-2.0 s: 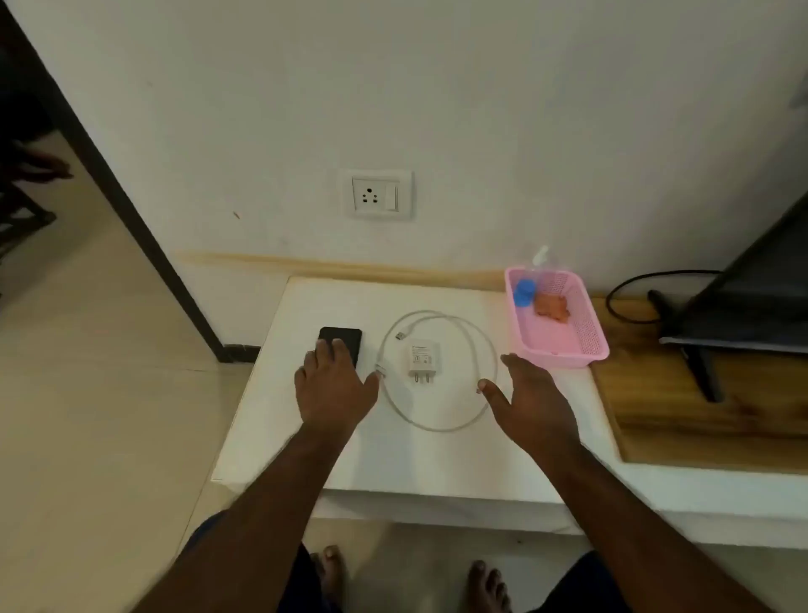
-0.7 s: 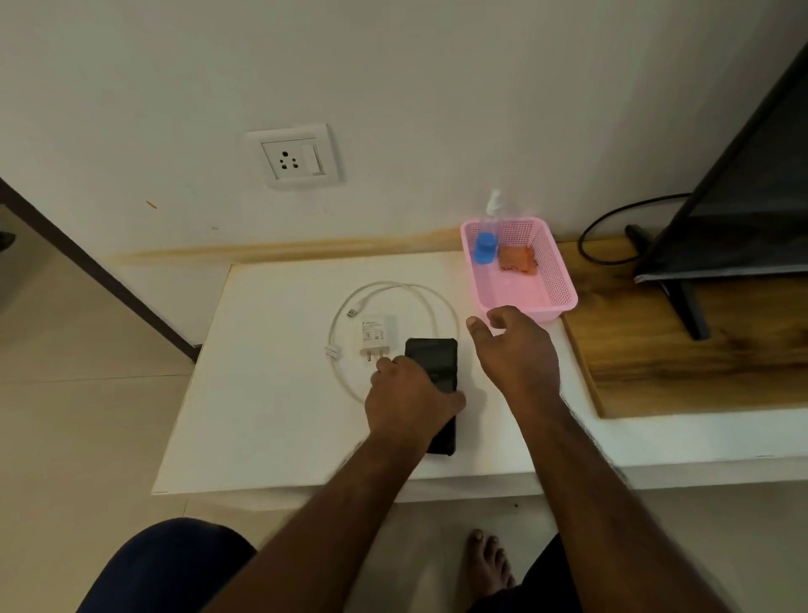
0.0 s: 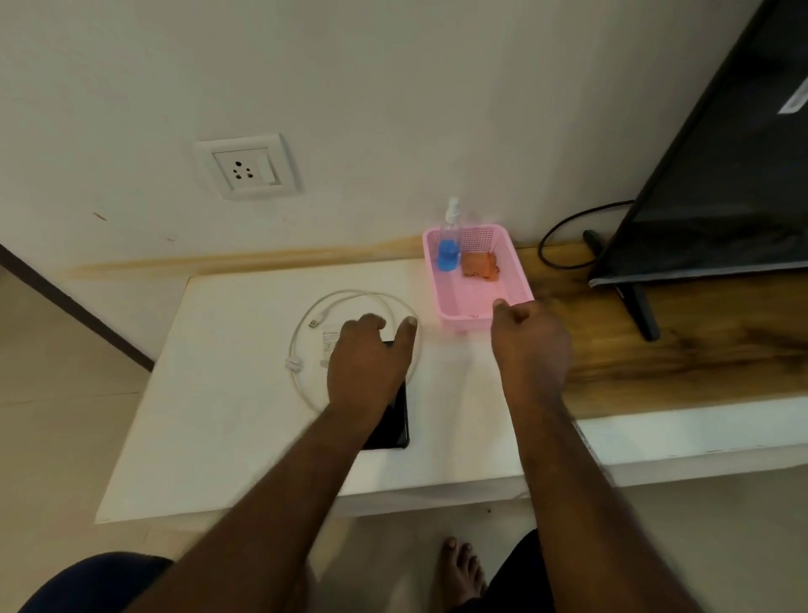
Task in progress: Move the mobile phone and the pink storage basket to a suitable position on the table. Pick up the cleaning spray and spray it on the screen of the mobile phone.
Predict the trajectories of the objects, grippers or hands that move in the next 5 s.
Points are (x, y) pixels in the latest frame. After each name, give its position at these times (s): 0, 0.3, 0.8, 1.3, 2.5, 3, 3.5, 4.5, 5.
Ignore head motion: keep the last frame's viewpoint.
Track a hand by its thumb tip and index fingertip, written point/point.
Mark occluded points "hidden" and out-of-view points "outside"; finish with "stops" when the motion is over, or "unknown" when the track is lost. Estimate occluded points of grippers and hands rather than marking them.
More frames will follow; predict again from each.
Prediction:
pink plastic basket: (477, 277) (478, 277) (485, 294) (493, 359) stops
clear spray bottle with blue liquid: (449, 241) (450, 241) (457, 255) (458, 315) (463, 318) (375, 313) (352, 358) (390, 318) (394, 314)
small orange cloth: (480, 265) (480, 265) (489, 282) (494, 340) hidden (490, 340) stops
left hand: (410, 321)/(381, 324) (447, 295)/(427, 301) (448, 329)/(446, 336) (455, 398)/(449, 409) (362, 359)/(346, 331) (305, 301)/(310, 286) (300, 301)/(319, 292) (301, 379)/(310, 364) (313, 384)/(317, 365)
right hand: (500, 301)/(510, 314) (525, 293)/(541, 298) (530, 324)/(541, 323) (552, 404)/(557, 400) (442, 309)/(465, 301) (338, 314)/(354, 285) (320, 356)/(328, 335) (354, 317)/(378, 298) (359, 312)/(384, 296)

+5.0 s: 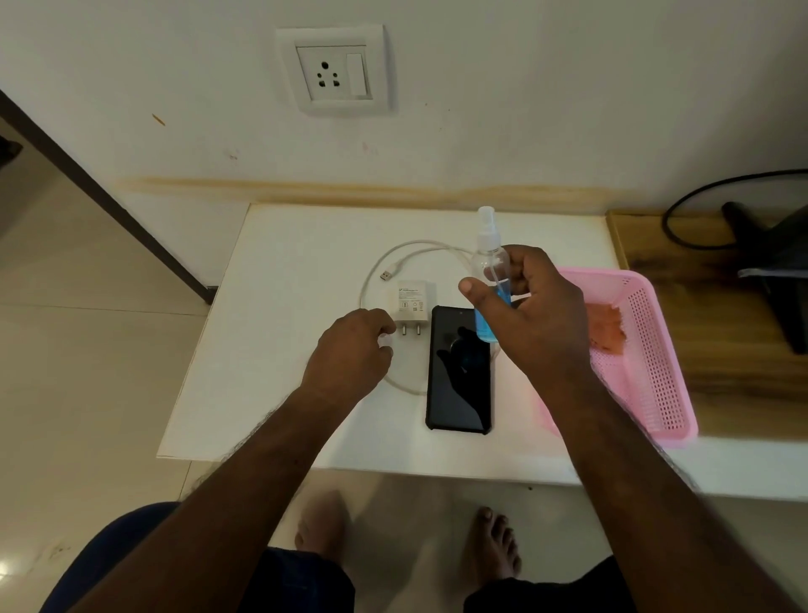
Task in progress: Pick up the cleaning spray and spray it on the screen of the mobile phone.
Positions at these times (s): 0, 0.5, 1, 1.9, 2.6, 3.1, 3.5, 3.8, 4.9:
black mobile phone: (460, 369) (460, 369) (462, 361) (437, 286) (440, 297) (417, 287) (379, 266) (391, 270) (412, 283)
clear spray bottle with blue liquid: (491, 281) (524, 263) (542, 272) (514, 297) (522, 292) (518, 283) (504, 296) (503, 297) (503, 272)
left hand: (384, 346)/(389, 324) (476, 350)/(437, 333) (501, 391)/(444, 330) (490, 325)/(403, 262) (387, 250)/(473, 286) (383, 241)/(464, 267) (339, 220)/(419, 260) (354, 222)/(427, 264) (378, 233)/(450, 279)
right hand: (468, 277)/(494, 259) (498, 257)/(530, 240) (518, 270)/(533, 248) (474, 281)/(486, 273) (478, 281)/(494, 269) (468, 258)/(494, 251) (493, 248)/(521, 188) (486, 256)/(512, 195) (474, 272)/(495, 194)

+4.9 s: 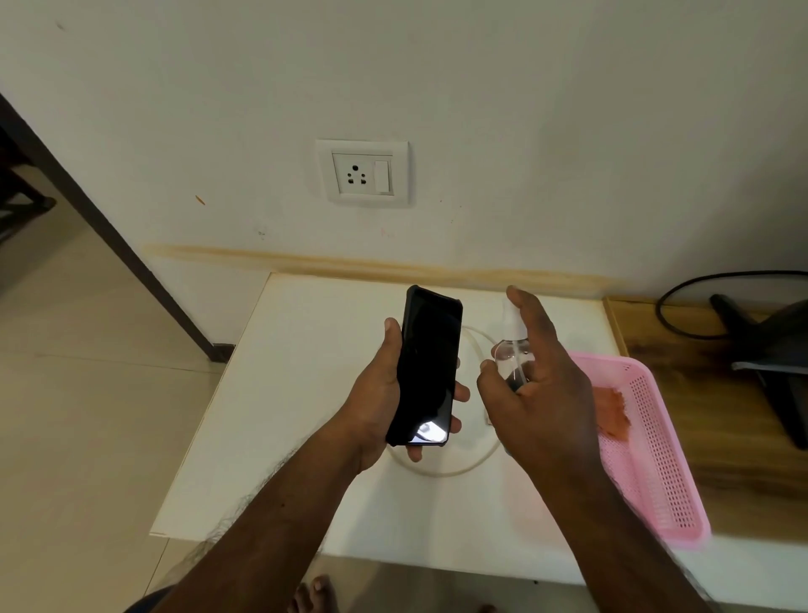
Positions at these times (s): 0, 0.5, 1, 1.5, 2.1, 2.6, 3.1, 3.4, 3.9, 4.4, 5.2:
black mobile phone: (427, 367) (413, 354) (401, 345) (383, 335) (388, 338) (363, 328) (356, 325) (358, 326) (374, 330) stops
clear spray bottle with blue liquid: (514, 365) (526, 363) (522, 365) (508, 372) (482, 385) (480, 389) (498, 376) (525, 383) (489, 396) (478, 406) (478, 408)
left hand: (397, 320)/(461, 362) (378, 308)/(453, 352) (362, 303)/(442, 340) (340, 298)/(424, 326) (345, 305)/(420, 327) (316, 296)/(403, 314) (309, 296)/(397, 312) (315, 294)/(402, 310) (339, 296)/(423, 324) stops
right hand: (486, 360)/(508, 298) (487, 356)/(521, 287) (483, 361)/(518, 293) (473, 374)/(491, 311) (447, 392)/(459, 317) (446, 399)/(453, 326) (461, 382)/(480, 318) (508, 349)/(538, 299) (467, 392)/(488, 367) (456, 408)/(475, 377) (618, 377)/(623, 372)

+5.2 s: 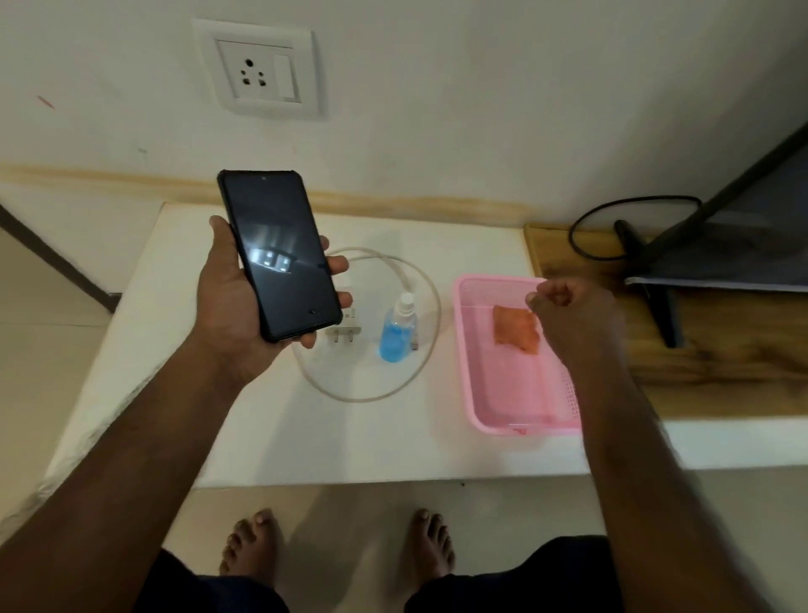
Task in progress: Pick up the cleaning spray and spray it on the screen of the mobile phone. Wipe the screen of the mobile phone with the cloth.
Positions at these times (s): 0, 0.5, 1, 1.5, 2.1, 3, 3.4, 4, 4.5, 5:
black mobile phone: (280, 254) (290, 260) (288, 260) (286, 258) (316, 266) (274, 257) (293, 270) (317, 278) (327, 280) (305, 272)
small orange cloth: (516, 329) (510, 321) (506, 312) (493, 261) (423, 227) (302, 184) (297, 190) (330, 192) (323, 193) (275, 214)
left hand: (235, 214)/(334, 245) (244, 217)/(344, 252) (241, 216)/(343, 249) (237, 211)/(339, 245) (259, 209)/(361, 261) (229, 221)/(333, 246) (245, 228)/(343, 251) (274, 235)/(363, 273) (293, 244)/(365, 254) (262, 231)/(336, 235)
right hand: (529, 293)/(535, 289) (497, 330)/(511, 330) (510, 313)/(510, 322) (518, 243)/(484, 248) (442, 195)/(429, 201) (337, 235)/(322, 177) (336, 249)/(309, 191) (358, 248)/(335, 186) (355, 241)/(333, 188) (295, 268)/(278, 221)

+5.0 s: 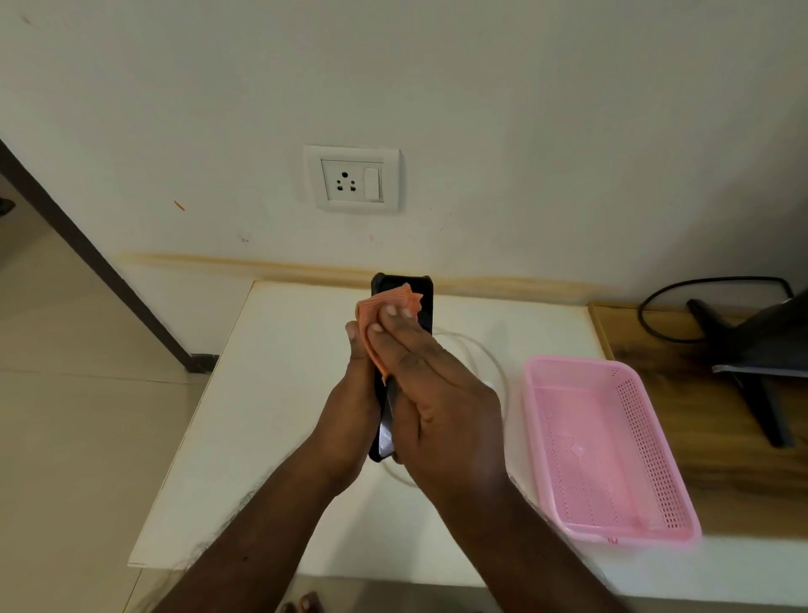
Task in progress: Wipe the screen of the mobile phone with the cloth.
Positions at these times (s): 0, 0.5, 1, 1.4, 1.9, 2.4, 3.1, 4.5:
black mobile phone: (398, 367) (389, 360) (378, 350) (385, 357) (387, 355) (382, 349) (371, 341) (348, 331)
small orange cloth: (385, 322) (380, 331) (380, 339) (410, 332) (407, 327) (391, 323) (402, 332) (378, 339)
left hand: (365, 331)/(425, 329) (347, 324)/(417, 324) (330, 316)/(407, 317) (342, 317)/(411, 318) (344, 310)/(409, 308) (342, 313)/(408, 310) (326, 312)/(401, 308) (296, 312)/(378, 305)
right hand: (395, 367)/(381, 323) (387, 359)/(371, 330) (387, 383)/(370, 337) (419, 370)/(400, 325) (426, 361)/(402, 320) (413, 363)/(386, 318) (423, 365)/(399, 327) (405, 379)/(374, 335)

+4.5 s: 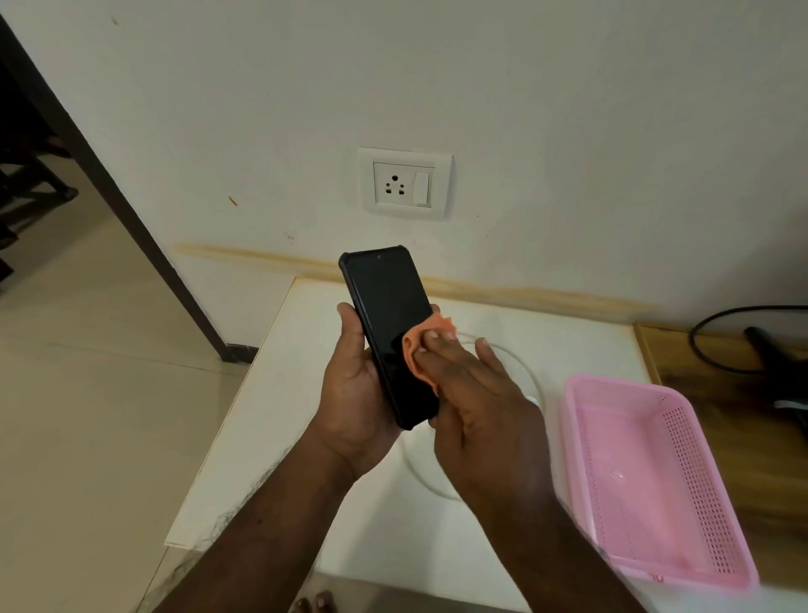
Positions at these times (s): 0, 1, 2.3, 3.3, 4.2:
black mobile phone: (393, 335) (380, 330) (345, 320) (423, 355) (445, 393)
small orange cloth: (427, 345) (414, 352) (371, 386) (453, 343) (471, 326)
left hand: (344, 312)/(425, 311) (328, 309)/(412, 308) (292, 304)/(381, 299) (380, 314)/(448, 326) (427, 339)/(487, 389)
right hand: (452, 389)/(422, 341) (434, 397)/(410, 352) (368, 456)/(361, 395) (479, 376)/(454, 333) (489, 365)/(472, 322)

